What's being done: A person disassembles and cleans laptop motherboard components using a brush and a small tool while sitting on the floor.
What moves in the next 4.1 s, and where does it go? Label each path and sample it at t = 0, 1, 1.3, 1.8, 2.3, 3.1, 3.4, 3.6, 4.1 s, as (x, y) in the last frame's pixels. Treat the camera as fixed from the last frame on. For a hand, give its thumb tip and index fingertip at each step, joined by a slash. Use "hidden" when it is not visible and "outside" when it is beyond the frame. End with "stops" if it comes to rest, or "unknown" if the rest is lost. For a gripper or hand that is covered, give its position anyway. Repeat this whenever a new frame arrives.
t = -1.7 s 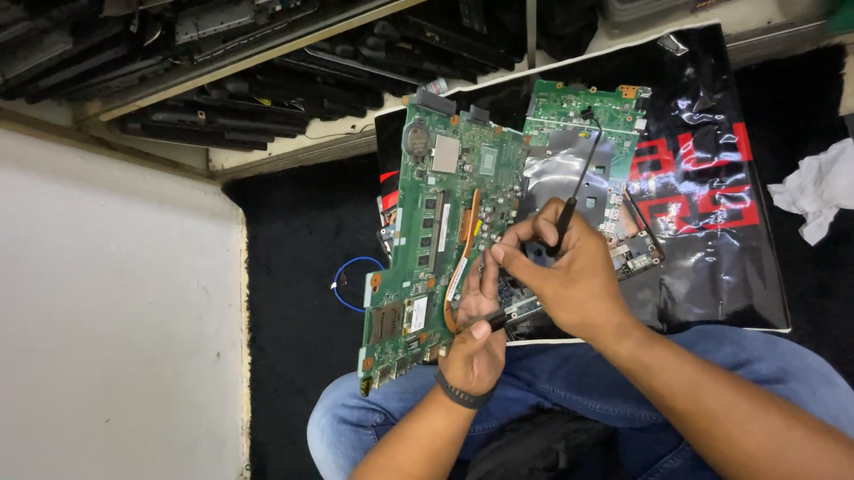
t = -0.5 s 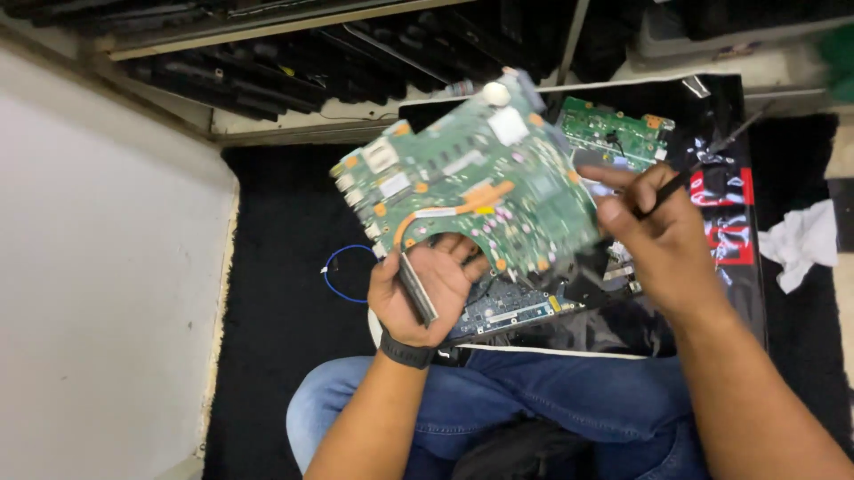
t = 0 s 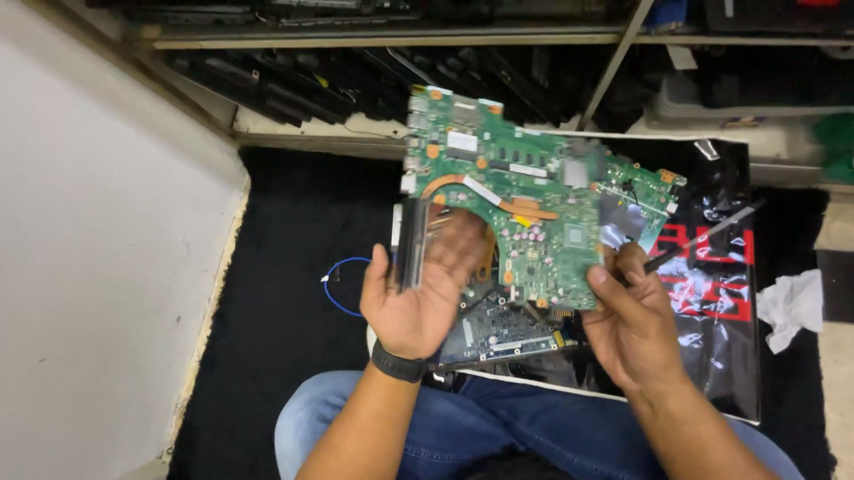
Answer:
green laptop motherboard with copper heat pipe: (510, 191) (457, 210) (485, 225) (496, 231) (499, 233) (522, 255) (515, 252) (520, 260) (548, 290)
black-handled precision screwdriver: (681, 249) (608, 218) (546, 242) (554, 250) (556, 254) (565, 281) (552, 266) (573, 267) (590, 286)
left hand: (378, 246)/(439, 205) (432, 271)/(425, 229) (460, 296)/(469, 276) (467, 312)/(473, 315) (473, 313)/(477, 280) (495, 331)/(498, 276) (483, 317)/(493, 256) (480, 321)/(475, 335) (497, 323)/(493, 336)
right hand: (593, 276)/(634, 284) (628, 245)/(617, 226) (559, 255)/(553, 230) (571, 266)/(561, 235) (569, 263)/(557, 238) (586, 295)/(572, 271) (577, 295)/(561, 266) (590, 279)/(581, 268) (605, 290)/(585, 248)

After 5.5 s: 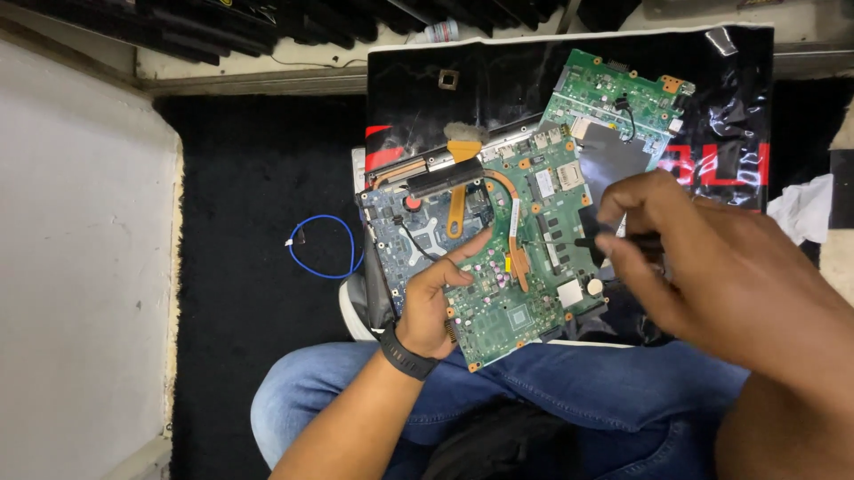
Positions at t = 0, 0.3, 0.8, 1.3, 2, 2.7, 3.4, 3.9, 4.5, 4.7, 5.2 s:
green laptop motherboard with copper heat pipe: (523, 245) (519, 243) (512, 238) (488, 218) (490, 220) (486, 220) (506, 240) (500, 232) (498, 231) (501, 234) (506, 236)
black-handled precision screwdriver: (594, 243) (589, 238) (595, 235) (573, 243) (568, 245) (563, 245) (579, 264) (580, 255) stops
left hand: (458, 273)/(459, 294) (458, 271)/(458, 292) (451, 267)/(454, 285) (432, 255)/(459, 211) (434, 257)/(461, 217) (428, 256)/(442, 261) (439, 270)/(452, 292) (440, 268)/(441, 288) (440, 262)/(443, 283) (441, 262)/(448, 282) (450, 266)/(456, 283)
right hand: (612, 256)/(615, 215) (612, 259)/(613, 222) (610, 240)/(615, 224) (595, 252)/(599, 234) (588, 253)/(587, 243) (587, 249)/(589, 239) (600, 269)/(579, 243) (604, 252)/(602, 209) (598, 246)/(616, 201) (580, 278)/(621, 200) (584, 270)/(617, 216)

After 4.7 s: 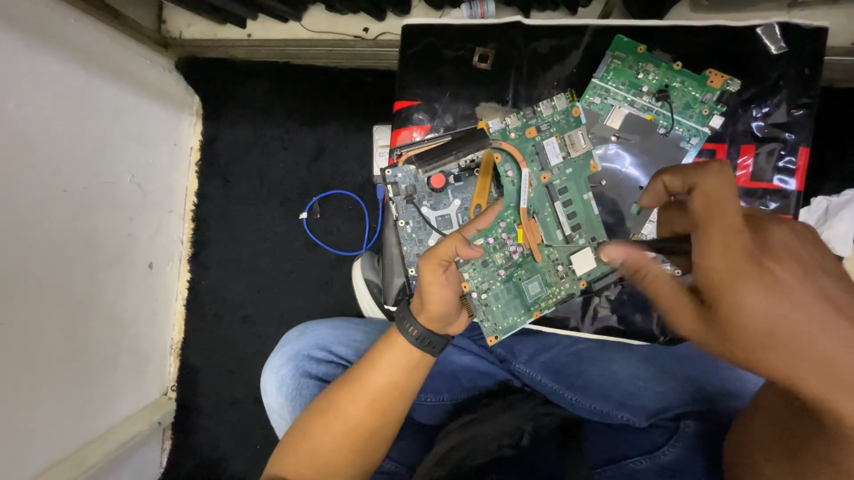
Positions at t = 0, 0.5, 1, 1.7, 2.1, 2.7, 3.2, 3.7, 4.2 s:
green laptop motherboard with copper heat pipe: (532, 219) (536, 221) (535, 220) (535, 219) (537, 220) (539, 222) (549, 235) stops
black-handled precision screwdriver: (617, 245) (618, 244) (618, 244) (621, 241) (602, 235) (598, 238) (600, 249) (599, 239) (600, 237)
left hand: (468, 243)/(474, 264) (476, 249)/(482, 266) (473, 248)/(501, 242) (471, 244)/(494, 252) (475, 248)/(481, 267) (477, 251)/(496, 259) (486, 258)/(523, 233) (484, 255)/(497, 266) (483, 251)/(519, 227)
right hand: (616, 268)/(667, 191) (621, 260)/(660, 207) (617, 265)/(652, 219) (635, 247)/(665, 236) (619, 252)/(641, 236) (614, 259)/(636, 236) (620, 278)/(630, 244) (623, 244)/(646, 202) (611, 260)/(654, 203)

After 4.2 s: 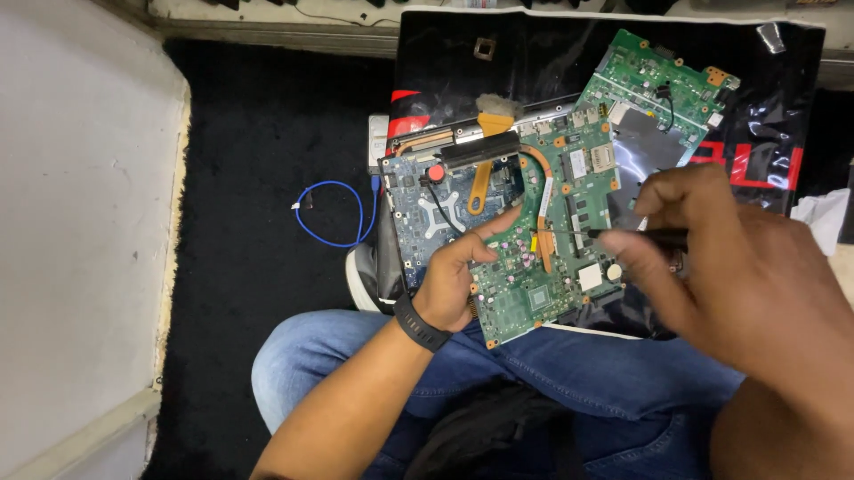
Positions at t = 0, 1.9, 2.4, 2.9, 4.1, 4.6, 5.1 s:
green laptop motherboard with copper heat pipe: (547, 227) (521, 211) hidden hidden (546, 214) (535, 202) (528, 189)
black-handled precision screwdriver: (604, 235) hidden hidden hidden (598, 257) (621, 233) (589, 225)
left hand: (483, 247)/(520, 223) (474, 240)/(500, 196) unknown
right hand: (615, 258)/(660, 201) (585, 278)/(613, 239) (656, 263)/(657, 234) (627, 260)/(653, 224) (619, 278)/(643, 255) (637, 267)/(627, 209) (537, 263)/(576, 256)

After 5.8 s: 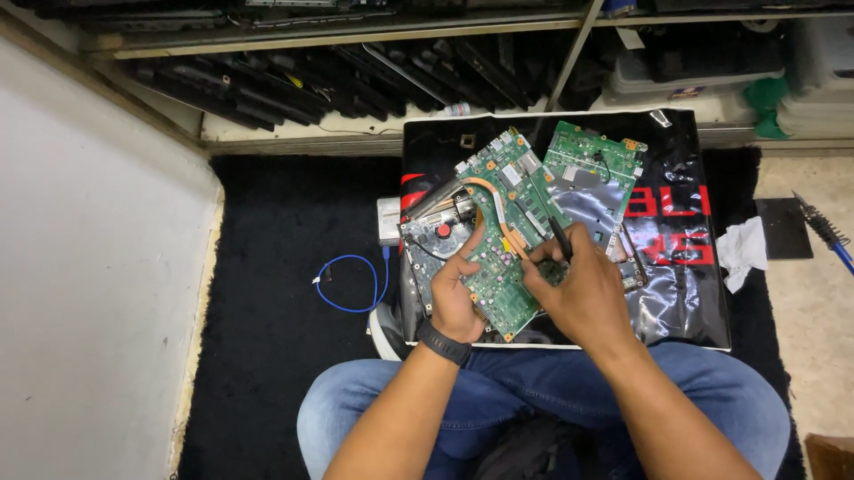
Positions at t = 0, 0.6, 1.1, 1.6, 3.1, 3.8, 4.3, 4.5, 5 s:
black-handled precision screwdriver: (556, 228) (575, 254) (575, 254) (565, 258) (557, 235) (546, 233) (558, 221) (550, 224) (563, 214)
left hand: (465, 265)/(470, 225) (467, 258)/(481, 221) (466, 257)/(482, 221) (472, 260)/(487, 223) (476, 259)/(496, 227) stops
right hand: (524, 267)/(549, 261) (596, 256)/(606, 251) (592, 257)/(604, 245) (566, 270)/(572, 247) (579, 241)/(580, 233) (552, 239)/(560, 208) (551, 229)/(558, 194) (554, 236)/(558, 202) (585, 227)/(584, 200)

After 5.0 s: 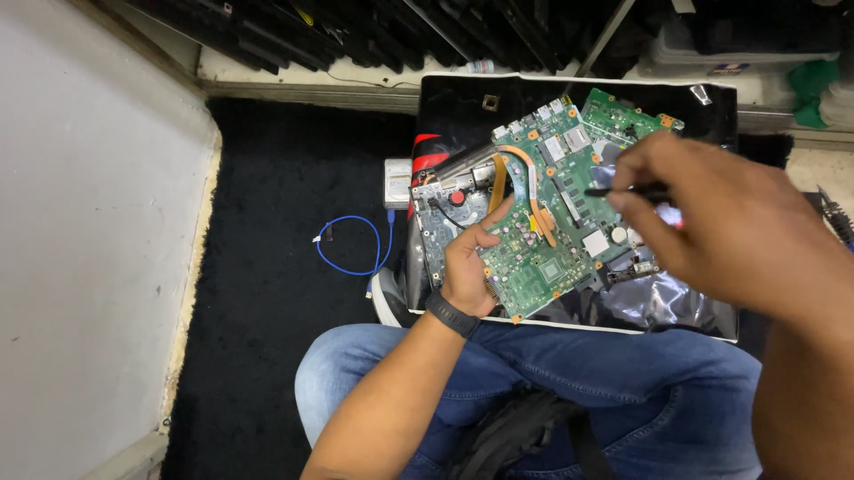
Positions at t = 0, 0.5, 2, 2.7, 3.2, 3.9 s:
green laptop motherboard with copper heat pipe: (544, 211) (535, 194) (539, 199) (538, 195) (539, 189) (543, 198)
black-handled precision screwdriver: (603, 193) (675, 187) (574, 221) (577, 223) (590, 217) (600, 221)
left hand: (489, 233)/(513, 201) (479, 222)/(500, 188) (489, 228)/(511, 200) (486, 234)/(480, 246) (498, 235)/(488, 242) (497, 239)/(490, 244)
right hand: (628, 210)/(630, 180) (701, 194)/(713, 183) (583, 219)/(576, 207) (585, 225)/(573, 208) (592, 222)/(580, 205) (593, 209)/(593, 200)

